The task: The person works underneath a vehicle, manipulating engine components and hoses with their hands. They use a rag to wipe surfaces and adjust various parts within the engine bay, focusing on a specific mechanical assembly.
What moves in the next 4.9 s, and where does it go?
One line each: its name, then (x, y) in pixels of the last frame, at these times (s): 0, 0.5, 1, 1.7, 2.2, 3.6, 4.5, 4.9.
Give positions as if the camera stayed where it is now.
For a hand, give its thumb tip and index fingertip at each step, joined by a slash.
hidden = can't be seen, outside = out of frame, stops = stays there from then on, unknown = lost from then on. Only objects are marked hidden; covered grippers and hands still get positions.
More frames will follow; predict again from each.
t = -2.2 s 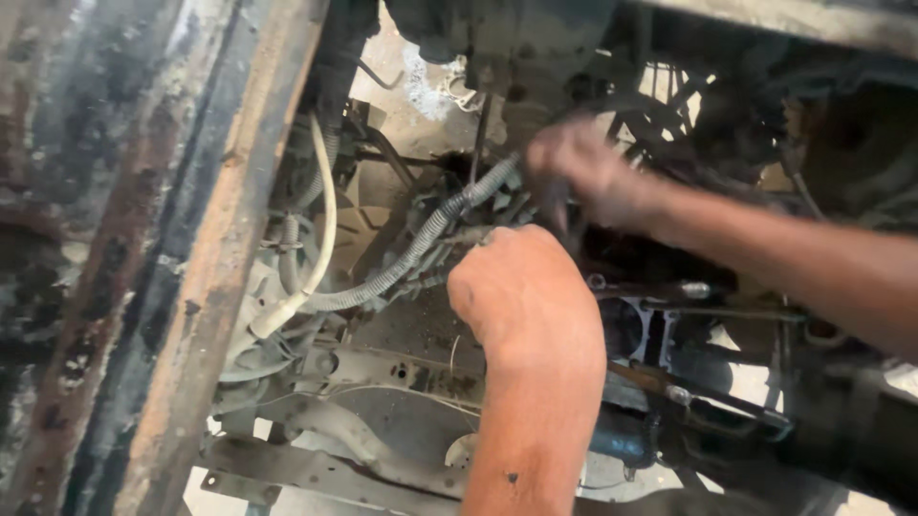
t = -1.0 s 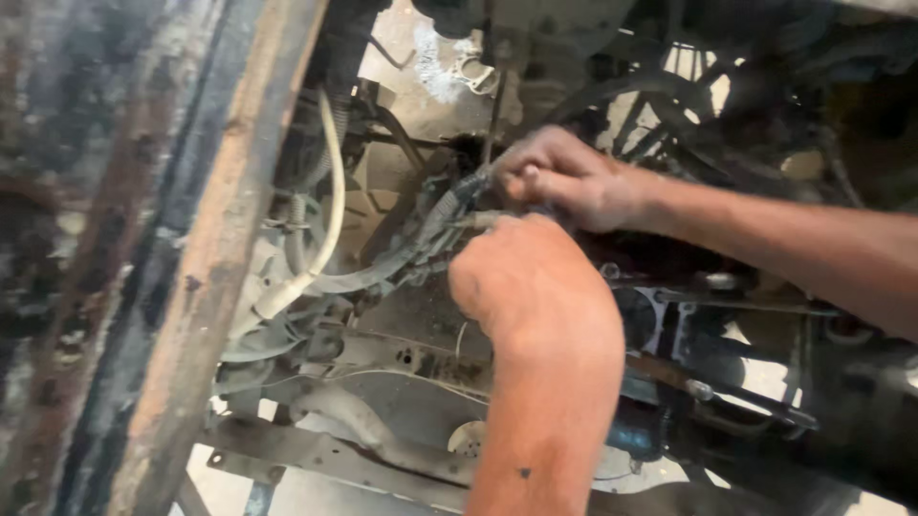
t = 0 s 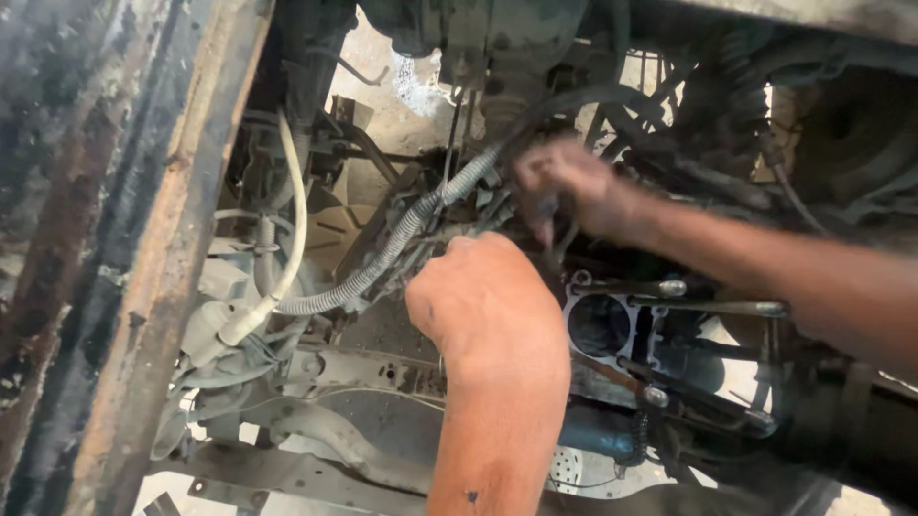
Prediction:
red-handled metal pliers: (546, 229) (561, 226) (600, 255) (563, 255) (574, 219) (587, 247) (568, 236) (555, 225)
left hand: (497, 281)/(496, 287) (497, 278)/(508, 288) (500, 282)/(499, 291) (513, 285)/(515, 293) (514, 288)/(519, 298) (524, 290)/(524, 296) (538, 285)/(541, 291) (539, 288)/(543, 292)
right hand: (533, 169)/(549, 193) (564, 164)/(570, 185) (557, 218)/(577, 228) (546, 224)/(564, 237) (563, 179)/(572, 207) (569, 235)/(597, 226) (533, 255)/(568, 234) (544, 208)/(574, 194)

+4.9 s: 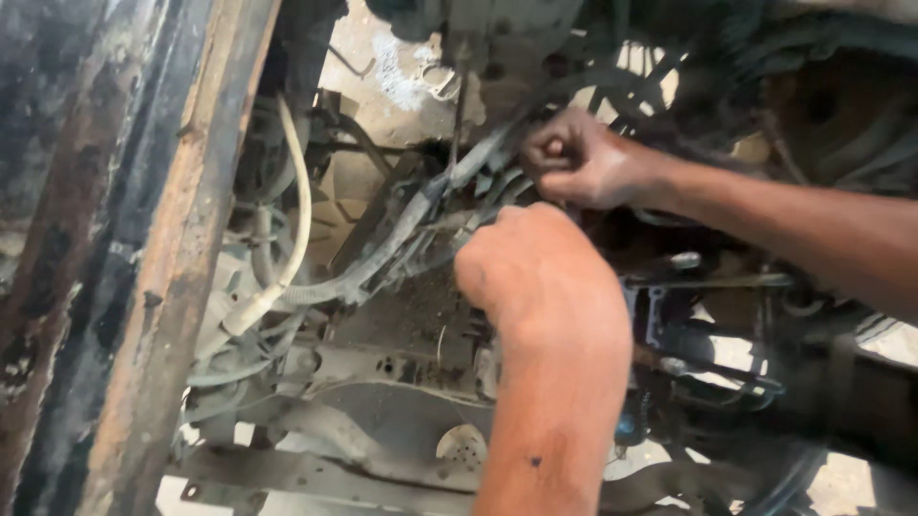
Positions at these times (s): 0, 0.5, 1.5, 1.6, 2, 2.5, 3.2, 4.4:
red-handled metal pliers: (562, 201) (557, 199) (628, 196) (636, 196) (666, 194) (666, 239) (690, 281) (838, 305)
left hand: (552, 260)/(556, 265) (533, 250)/(538, 262) (534, 247)/(533, 253) (528, 250)/(525, 252) (527, 254)/(530, 267) (526, 256)/(523, 263) (573, 288)/(562, 293) (867, 403)/(813, 364)
right hand: (550, 184)/(581, 169) (540, 187)/(572, 163) (566, 288)/(549, 267) (561, 297)/(534, 274) (693, 197)/(715, 181) (688, 238)/(680, 230) (744, 321)/(758, 310) outside/(887, 370)

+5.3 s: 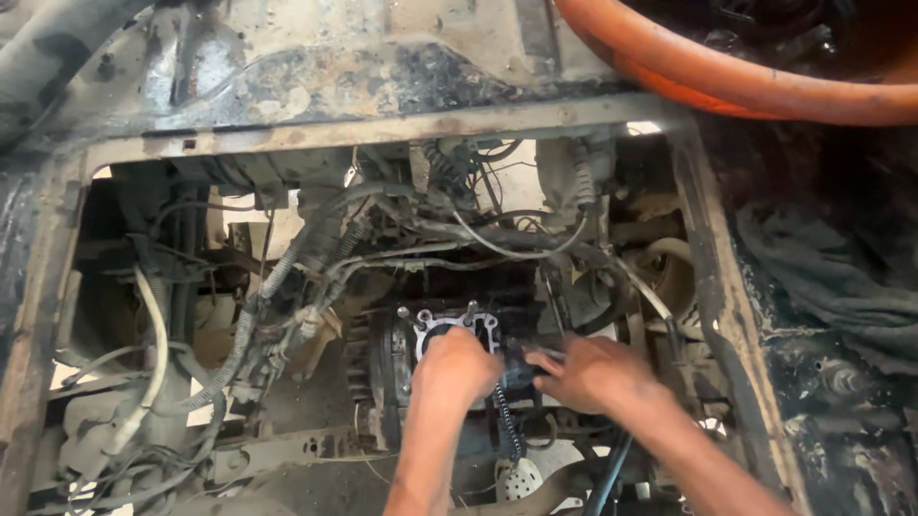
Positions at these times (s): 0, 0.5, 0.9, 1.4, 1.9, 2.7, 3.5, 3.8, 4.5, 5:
red-handled metal pliers: (542, 354) (527, 339) (522, 338) (513, 315) (519, 343) (500, 297) (524, 310) (523, 312) (512, 319) (523, 337)
left hand: (490, 357)/(468, 351) (603, 365)/(599, 353) (605, 366)/(596, 347) (603, 326)/(597, 324) (610, 374)/(608, 363) (574, 328)/(574, 304) (475, 249)/(445, 256) (447, 232)/(438, 247) (429, 239)/(425, 261) (429, 249)/(420, 262)
right hand: (538, 378)/(568, 364) (514, 357)/(530, 347) (521, 355)/(516, 323) (517, 321)/(519, 299) (499, 338)/(504, 320) (508, 315)/(519, 302) (527, 321)/(543, 328) (529, 318)/(546, 319) (521, 330)/(511, 317) (535, 361)/(523, 327)

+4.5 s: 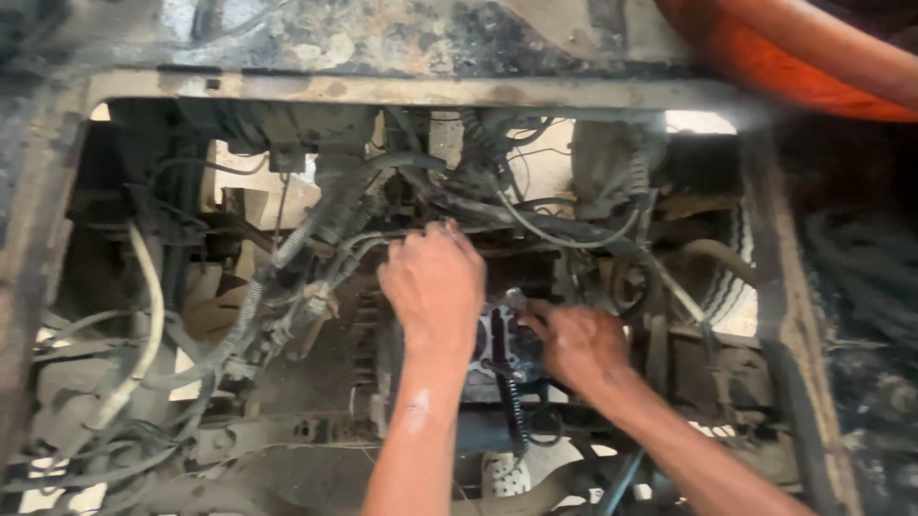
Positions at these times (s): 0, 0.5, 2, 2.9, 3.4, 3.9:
red-handled metal pliers: (526, 312) (540, 332) hidden hidden hidden hidden
left hand: (451, 224)/(444, 247) (450, 234)/(438, 247) (441, 234)/(431, 236) (442, 237)/(432, 236) (441, 240)/(428, 238) (432, 216)/(434, 228)
right hand: (536, 325)/(525, 310) (552, 358)/(540, 322) (893, 265)/(916, 224) (522, 298)/(524, 304) (510, 307)/(515, 310) (508, 295)/(505, 289)

